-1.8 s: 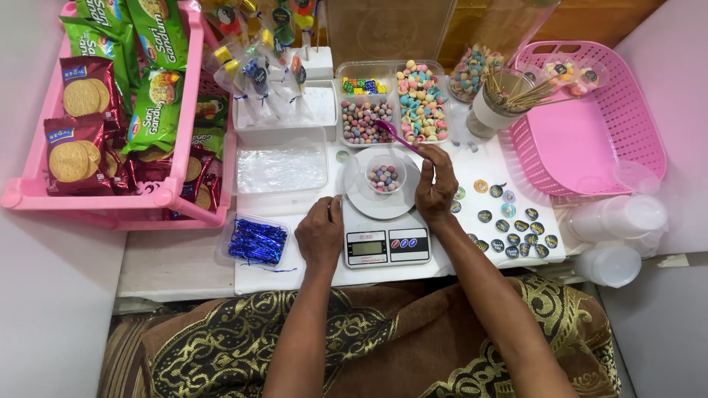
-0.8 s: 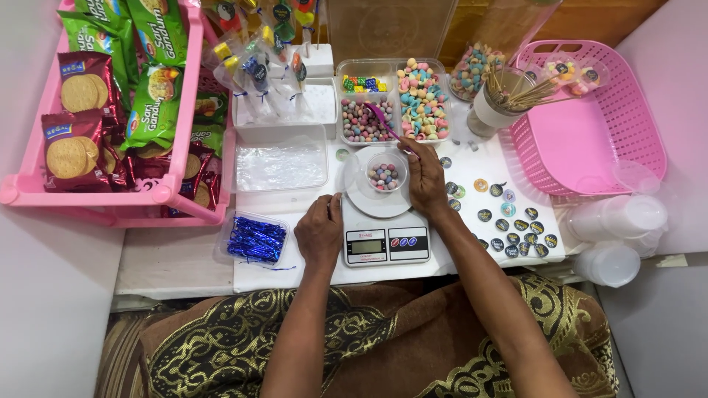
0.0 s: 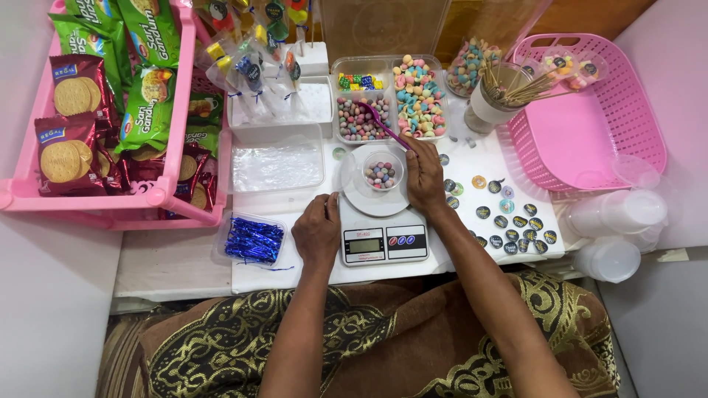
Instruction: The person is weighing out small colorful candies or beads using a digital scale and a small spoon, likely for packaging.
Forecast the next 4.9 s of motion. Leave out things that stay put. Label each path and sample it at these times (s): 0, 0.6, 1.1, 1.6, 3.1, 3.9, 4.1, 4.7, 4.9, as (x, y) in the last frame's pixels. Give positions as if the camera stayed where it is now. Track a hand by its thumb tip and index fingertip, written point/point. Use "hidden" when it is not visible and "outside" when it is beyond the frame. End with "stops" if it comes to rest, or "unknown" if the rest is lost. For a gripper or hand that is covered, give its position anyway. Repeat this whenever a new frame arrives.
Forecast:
purple plastic spoon: (383, 125) (382, 124) (385, 125) (389, 123) (383, 124) (399, 125) (402, 128) (404, 141) (402, 149)
right hand: (410, 150)/(398, 134) (414, 148)/(399, 144) (411, 149)/(401, 149) (423, 148)/(407, 143) (415, 148)/(402, 155) (438, 149)/(421, 163) (443, 151)/(427, 166) (456, 161)/(434, 171) (456, 165)/(435, 177)

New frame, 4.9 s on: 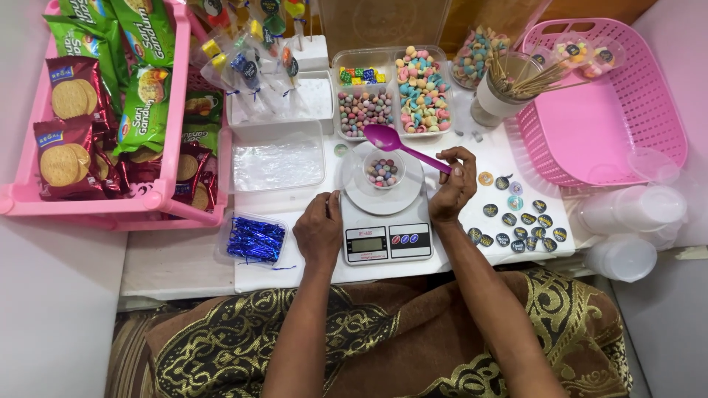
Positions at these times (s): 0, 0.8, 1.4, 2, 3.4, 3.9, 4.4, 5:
purple plastic spoon: (404, 148) (403, 162) (405, 158) (411, 166) (403, 126) (399, 122) (402, 106) (398, 105)
right hand: (459, 165)/(438, 176) (454, 173)/(449, 189) (463, 153)/(448, 155) (471, 152)/(452, 150) (437, 152)/(437, 145) (436, 142)/(432, 135) (429, 125)/(426, 119) (425, 118)/(427, 106)

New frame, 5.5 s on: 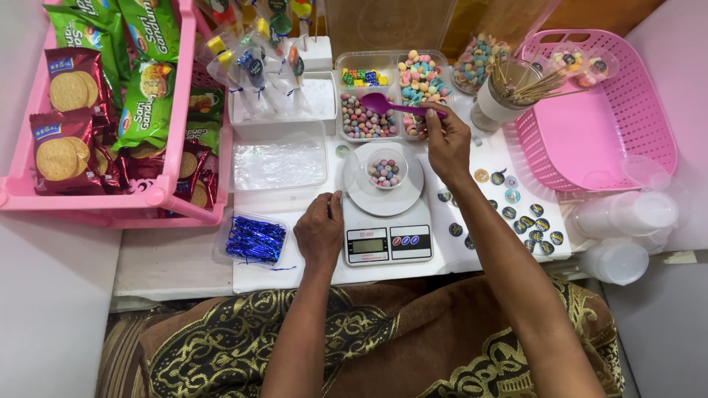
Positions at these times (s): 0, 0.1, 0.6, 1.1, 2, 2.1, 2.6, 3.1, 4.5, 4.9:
purple plastic spoon: (399, 107) (401, 107) (394, 109) (404, 112) (432, 150) (432, 150) (407, 110) (395, 110) (396, 102) (403, 105)
right hand: (431, 112)/(420, 104) (432, 112)/(421, 104) (417, 117)/(407, 109) (438, 121)/(429, 115) (469, 127)/(451, 135) (465, 133)/(447, 139) (430, 119)/(421, 112) (418, 109)/(406, 105) (425, 100)/(413, 98) (436, 107)/(427, 103)

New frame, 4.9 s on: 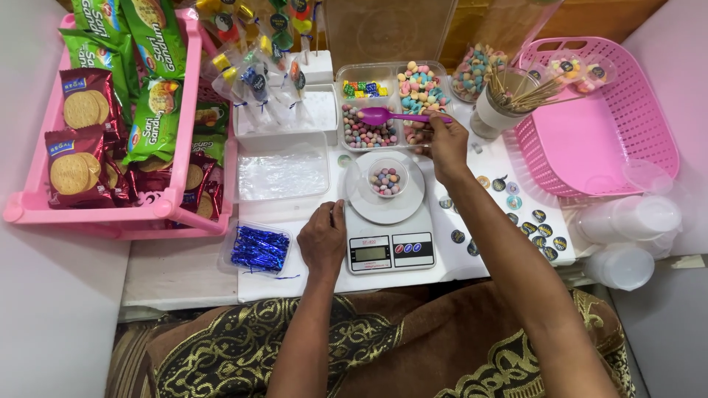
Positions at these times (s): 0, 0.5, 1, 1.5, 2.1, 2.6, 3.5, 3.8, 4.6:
purple plastic spoon: (400, 116) (427, 114) (436, 144) (433, 157) (426, 143) (383, 124) (396, 119) (402, 123) (429, 148)
right hand: (433, 117)/(424, 114) (468, 104)/(457, 105) (477, 124)/(465, 128) (469, 139)/(456, 146) (465, 140)/(450, 142) (397, 122)/(388, 122) (421, 114)/(413, 113) (432, 119)/(423, 118) (468, 132)/(457, 137)

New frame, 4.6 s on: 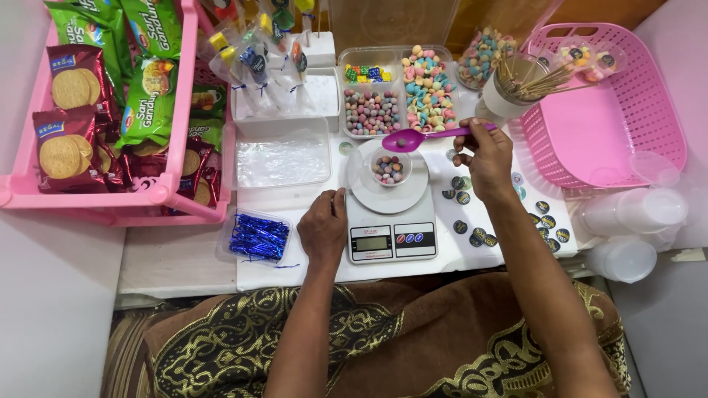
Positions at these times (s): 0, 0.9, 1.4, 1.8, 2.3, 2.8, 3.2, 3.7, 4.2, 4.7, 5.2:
purple plastic spoon: (434, 135) (421, 149) (419, 156) (418, 154) (419, 115) (412, 120) (418, 120) (423, 120) (426, 122) (415, 122) (418, 119)
right hand: (475, 120)/(463, 124) (451, 133)/(442, 135) (442, 140)/(438, 144) (437, 142)/(435, 146) (440, 121)/(430, 114) (443, 126)/(430, 118) (450, 120)/(436, 116) (457, 119)/(444, 116) (464, 122)/(451, 120) (433, 120)/(426, 121) (446, 107)/(434, 112)

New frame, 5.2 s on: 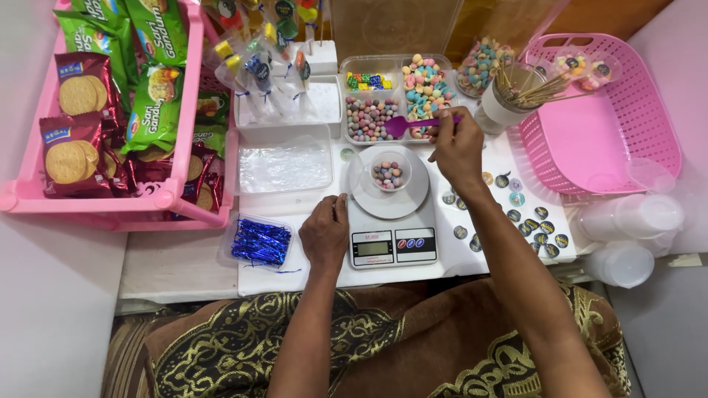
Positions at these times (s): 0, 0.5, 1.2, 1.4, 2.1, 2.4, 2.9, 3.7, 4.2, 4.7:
purple plastic spoon: (418, 124) (428, 124) (436, 160) (424, 165) (424, 155) (419, 131) (405, 126) (435, 135) (452, 161) (449, 164)
right hand: (446, 112)/(433, 117) (467, 122)/(453, 121) (481, 145)/(466, 149) (460, 150)/(447, 154) (462, 149)/(446, 149) (445, 136)/(430, 128) (436, 129)/(422, 125) (478, 132)/(464, 132) (495, 151)/(480, 152) (484, 159)/(470, 158)

